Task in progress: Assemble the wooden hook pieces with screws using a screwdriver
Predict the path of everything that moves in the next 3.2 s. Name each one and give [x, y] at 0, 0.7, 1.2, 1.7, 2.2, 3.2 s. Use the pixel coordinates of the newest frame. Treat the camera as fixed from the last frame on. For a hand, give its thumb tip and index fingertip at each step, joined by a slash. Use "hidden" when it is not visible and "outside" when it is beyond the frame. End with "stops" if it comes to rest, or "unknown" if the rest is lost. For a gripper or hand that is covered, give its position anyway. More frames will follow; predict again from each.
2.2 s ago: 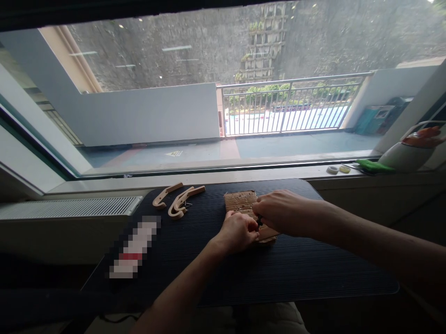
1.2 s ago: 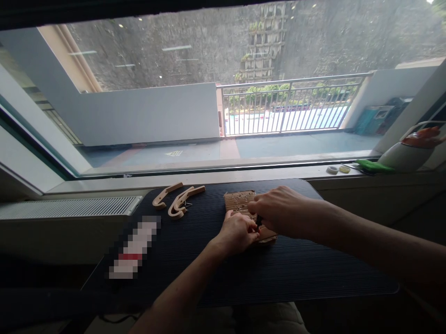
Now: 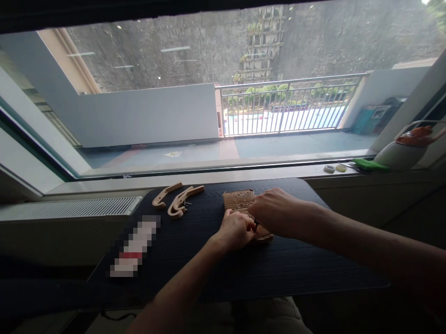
right hand: [262, 220]/[263, 224] [257, 218]/[257, 221] [261, 219]/[253, 219] [262, 218]/[257, 216] [261, 215]/[265, 220] [264, 212]/[257, 213]

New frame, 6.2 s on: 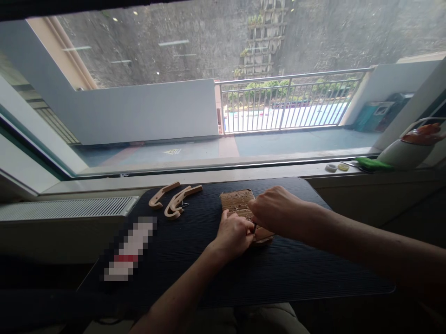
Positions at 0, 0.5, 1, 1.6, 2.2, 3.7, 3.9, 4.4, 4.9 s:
curved wooden hook: [261, 234] [261, 234] [261, 234] [258, 235] [253, 238] [260, 233] stops
brown cardboard block: [241, 209] [240, 209] [241, 209] [240, 209] [242, 218] [240, 212] stops
left hand: [255, 234]/[253, 239] [255, 234]/[253, 239] [257, 234]/[253, 239] [254, 236]/[254, 228] [233, 238]/[233, 219] [256, 237]/[250, 235] [257, 236]/[249, 241] [254, 237]/[249, 232] [255, 236]/[249, 239]

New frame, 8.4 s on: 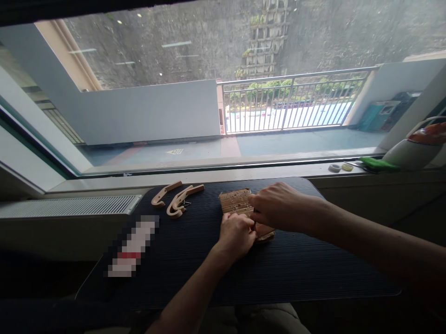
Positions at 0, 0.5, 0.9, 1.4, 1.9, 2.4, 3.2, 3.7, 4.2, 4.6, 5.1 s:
black-handled screwdriver: [255, 223] [254, 222] [254, 216] [254, 224] [256, 221] [257, 216] [263, 216] [259, 215] [258, 217] [259, 216] [256, 221]
right hand: [255, 213]/[259, 210] [254, 215]/[255, 215] [261, 218]/[257, 216] [260, 219]/[262, 223] [263, 220]/[260, 222] [261, 214]/[257, 208] [270, 212]/[267, 212] [267, 214]/[263, 214] [266, 217]/[263, 221] [268, 215]/[263, 218] [258, 214]/[260, 215]

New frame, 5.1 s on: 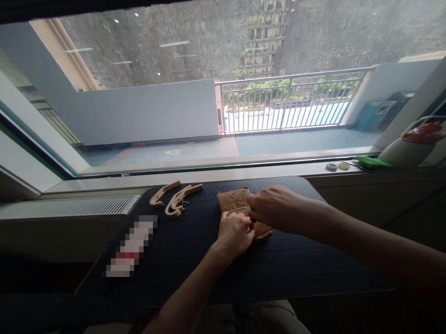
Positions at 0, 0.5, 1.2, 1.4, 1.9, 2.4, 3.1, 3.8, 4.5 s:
black-handled screwdriver: [253, 219] [252, 217] [254, 214] [253, 215] [254, 213] [256, 209] [257, 211] [254, 221] [253, 219]
right hand: [255, 212]/[257, 213] [262, 218]/[257, 219] [263, 212]/[256, 213] [256, 209]/[254, 210] [262, 212]/[259, 215] [255, 212]/[258, 209] [260, 213]/[258, 210] [256, 213]/[261, 216] [262, 218]/[261, 220]

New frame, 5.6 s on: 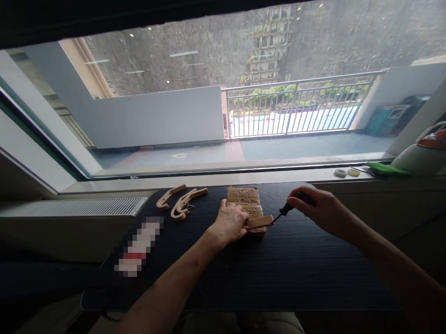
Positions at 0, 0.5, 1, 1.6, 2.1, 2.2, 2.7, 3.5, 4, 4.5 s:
black-handled screwdriver: [287, 207] [300, 210] hidden hidden [282, 199] [271, 196] [254, 189] [248, 196] [248, 199] [245, 200]
curved wooden hook: [255, 224] [249, 225] [247, 222] [247, 222] [249, 223] [250, 222] [252, 219] [249, 216] stops
brown cardboard block: [247, 207] [244, 210] [237, 208] [237, 208] [241, 207] [243, 204] [242, 200] [240, 203] stops
left hand: [249, 230]/[249, 223] [237, 227]/[235, 205] [236, 236]/[234, 224] [238, 235]/[235, 224] [244, 220]/[246, 212] [251, 216]/[255, 215] [250, 210]/[248, 213] [246, 221]/[246, 220] [244, 219]/[240, 223] [244, 220]/[241, 221]
right hand: [288, 202]/[289, 202] [285, 197]/[285, 191] [251, 228]/[246, 213] [250, 227]/[245, 218] [278, 188]/[271, 183] [267, 183]/[263, 180] [249, 183]/[245, 183] [247, 196]/[242, 194] [246, 200]/[243, 199] [244, 199]/[241, 198]

